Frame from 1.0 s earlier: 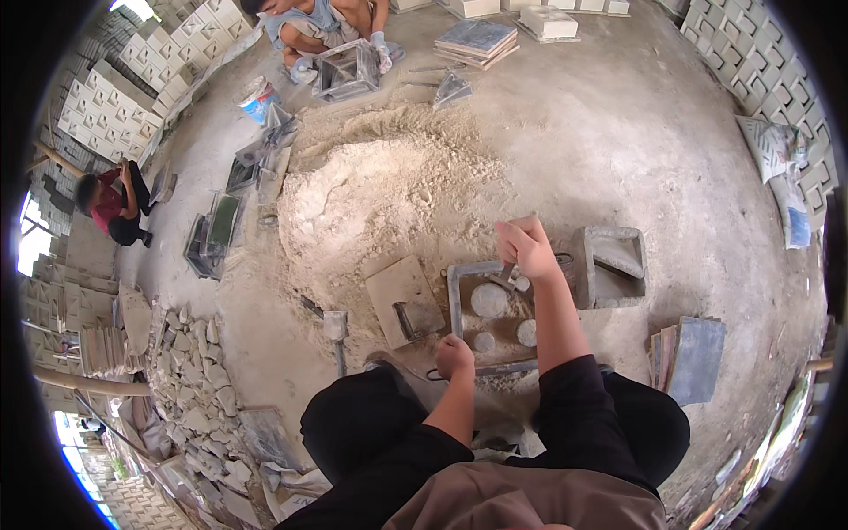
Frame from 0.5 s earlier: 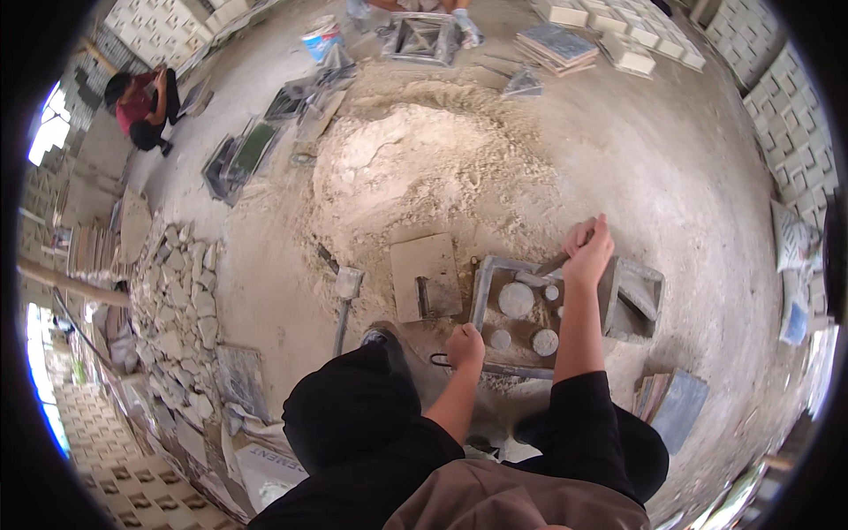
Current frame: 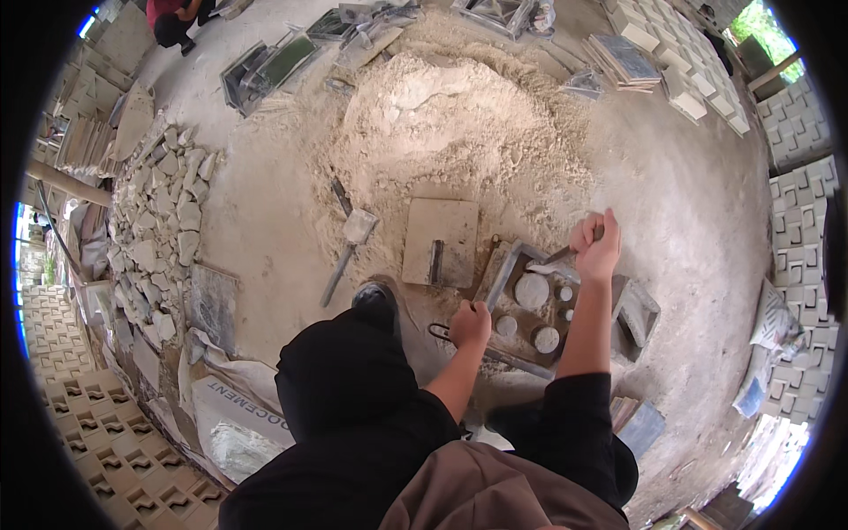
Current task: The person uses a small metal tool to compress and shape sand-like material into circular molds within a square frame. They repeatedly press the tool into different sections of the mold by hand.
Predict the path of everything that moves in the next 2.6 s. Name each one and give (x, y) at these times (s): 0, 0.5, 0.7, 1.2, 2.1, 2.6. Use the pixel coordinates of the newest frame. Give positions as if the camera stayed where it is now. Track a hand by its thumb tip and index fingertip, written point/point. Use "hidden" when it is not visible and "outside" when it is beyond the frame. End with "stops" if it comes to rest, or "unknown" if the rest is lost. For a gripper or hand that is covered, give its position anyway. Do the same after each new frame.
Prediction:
small metal tamping tool: (558, 254) (533, 253) (520, 254) (513, 259) (500, 305) (515, 342)
right hand: (614, 216)/(593, 248) (575, 202)/(567, 246) (548, 202)/(551, 246) (544, 230)/(535, 265) (491, 363)/(510, 357) (498, 415)/(511, 404)

